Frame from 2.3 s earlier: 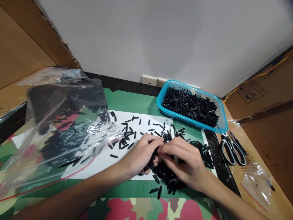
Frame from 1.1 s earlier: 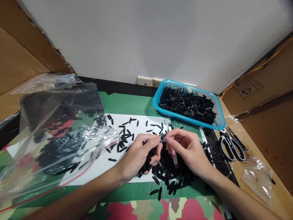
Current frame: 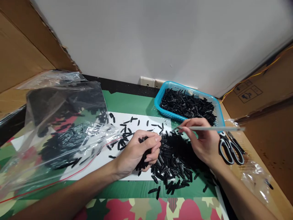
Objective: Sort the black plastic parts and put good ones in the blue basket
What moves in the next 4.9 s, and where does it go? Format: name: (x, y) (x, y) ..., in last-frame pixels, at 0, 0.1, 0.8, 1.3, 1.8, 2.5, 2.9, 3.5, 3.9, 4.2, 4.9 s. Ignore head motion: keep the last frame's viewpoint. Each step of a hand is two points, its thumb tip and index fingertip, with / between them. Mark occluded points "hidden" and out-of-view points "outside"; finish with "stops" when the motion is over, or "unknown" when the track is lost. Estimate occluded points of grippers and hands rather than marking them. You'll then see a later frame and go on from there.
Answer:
handful of black plastic parts: (144, 158) (143, 159) (141, 164) (142, 162) (142, 159) (145, 165) (143, 160) (144, 158) (149, 159) stops
slim metal utility knife: (210, 129) (212, 120) (204, 150) (205, 152) (206, 173) (196, 177) (186, 154) (177, 147) stops
small black plastic part: (163, 139) (163, 141) (165, 152) (166, 151) (164, 145) (167, 145) (167, 145) (166, 144) (165, 144) (167, 143) hidden
left hand: (165, 136)/(150, 152) (165, 136)/(150, 151) (166, 144)/(148, 161) (165, 143)/(148, 159) (163, 138)/(149, 153) (166, 142)/(153, 158) (163, 138)/(149, 154) (163, 135)/(152, 151) (167, 140)/(160, 159) (168, 138)/(158, 156) (162, 131)/(156, 157)
right hand: (184, 127)/(186, 129) (188, 126)/(191, 126) (174, 157)/(185, 154) (174, 159)/(187, 156) (174, 156)/(176, 162) (178, 149)/(176, 160) (178, 134)/(175, 137) (174, 136)/(168, 134) (164, 145)/(163, 157) (165, 145)/(163, 154) (190, 121)/(188, 112)

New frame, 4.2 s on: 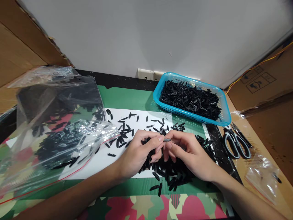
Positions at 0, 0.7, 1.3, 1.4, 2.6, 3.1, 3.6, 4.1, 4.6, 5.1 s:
left hand: (167, 135)/(158, 154) (161, 128)/(156, 156) (165, 132)/(161, 150) (165, 132)/(162, 150) (163, 131)/(158, 152) (166, 132)/(158, 153) (162, 130)/(156, 152) (161, 130)/(160, 152) (162, 133)/(162, 156) (161, 133)/(158, 151)
right hand: (164, 143)/(163, 151) (192, 115)/(189, 105) (162, 149)/(157, 152) (163, 148)/(161, 153) (165, 139)/(164, 139) (163, 142)/(164, 147) (166, 140)/(163, 141) (179, 129)/(173, 125) (162, 147)/(158, 151) (165, 138)/(165, 139)

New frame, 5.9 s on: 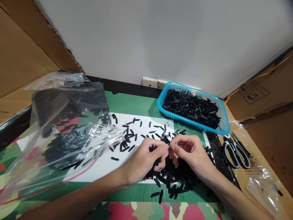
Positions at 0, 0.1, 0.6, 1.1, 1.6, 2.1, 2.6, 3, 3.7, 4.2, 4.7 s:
handful of black plastic parts: (153, 161) (153, 161) (153, 161) (153, 165) (155, 164) (154, 163) (154, 163) (154, 163) (155, 163) (149, 156) (154, 162)
left hand: (173, 147)/(161, 162) (171, 143)/(161, 161) (168, 142)/(161, 160) (164, 138)/(169, 160) (166, 138)/(165, 156) (170, 140)/(166, 160) (169, 140)/(163, 156) (170, 141)/(163, 158) (171, 143)/(164, 159) (159, 127)/(166, 148) (167, 136)/(167, 154)
right hand: (167, 147)/(170, 154) (169, 143)/(171, 153) (184, 134)/(182, 136) (173, 149)/(169, 149) (167, 152)/(163, 154) (170, 140)/(171, 146) (171, 139)/(171, 145) (170, 144)/(172, 151) (171, 146)/(173, 152) (173, 147)/(173, 154) (170, 152)/(169, 154)

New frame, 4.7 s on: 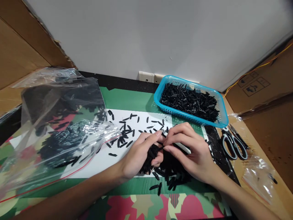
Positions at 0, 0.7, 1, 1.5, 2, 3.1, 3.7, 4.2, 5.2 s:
handful of black plastic parts: (151, 157) (150, 158) (151, 157) (151, 157) (150, 156) (148, 158) (152, 165) (149, 159) (153, 157)
small black plastic part: (162, 148) (165, 137) (165, 140) (166, 139) (166, 139) hidden hidden hidden hidden
left hand: (164, 130)/(164, 149) (167, 134)/(162, 153) (167, 135)/(160, 154) (166, 134)/(158, 154) (166, 135)/(158, 156) (161, 128)/(173, 147) (164, 133)/(157, 169) (163, 132)/(162, 155) (168, 136)/(161, 159)
right hand: (167, 146)/(165, 149) (167, 138)/(167, 141) (165, 140)/(166, 145) (166, 142)/(166, 142) (165, 142)/(165, 145) (180, 130)/(176, 129) (165, 151)/(158, 149) (167, 140)/(167, 145) (165, 145)/(168, 148)

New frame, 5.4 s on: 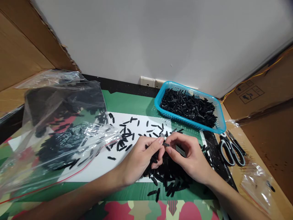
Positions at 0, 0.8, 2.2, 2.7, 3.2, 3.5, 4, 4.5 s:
handful of black plastic parts: (152, 161) (150, 164) (146, 162) (147, 162) (148, 163) (148, 163) (146, 163) (145, 161)
left hand: (166, 137)/(160, 161) (164, 135)/(162, 154) (166, 137)/(159, 156) (166, 136)/(159, 157) (170, 141)/(159, 156) (169, 140)/(159, 157) (169, 140)/(157, 157) (166, 139)/(156, 154)
right hand: (166, 147)/(166, 150) (164, 157)/(154, 157) (168, 148)/(163, 146) (169, 145)/(163, 148) (170, 147)/(164, 147) (172, 146)/(168, 151) (172, 148)/(165, 149) (170, 149)/(170, 142)

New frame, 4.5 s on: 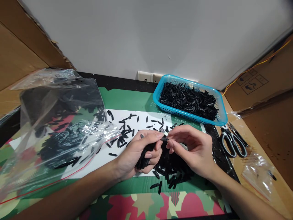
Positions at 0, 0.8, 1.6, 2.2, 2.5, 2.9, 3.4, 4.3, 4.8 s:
handful of black plastic parts: (145, 156) (146, 158) (145, 157) (145, 154) (152, 160) (152, 158) (148, 156) (150, 159) (150, 157)
left hand: (165, 133)/(156, 150) (167, 136)/(158, 150) (166, 134)/(157, 149) (158, 127)/(158, 149) (164, 133)/(161, 148) (164, 130)/(163, 155) (163, 133)/(160, 149) (169, 137)/(161, 155) (161, 130)/(160, 158)
right hand: (169, 143)/(170, 137) (166, 143)/(167, 144) (166, 140)/(165, 139) (196, 112)/(193, 110) (159, 153)/(156, 150) (161, 147)/(159, 148) (168, 135)/(168, 137) (169, 132)/(168, 140) (198, 115)/(193, 112)

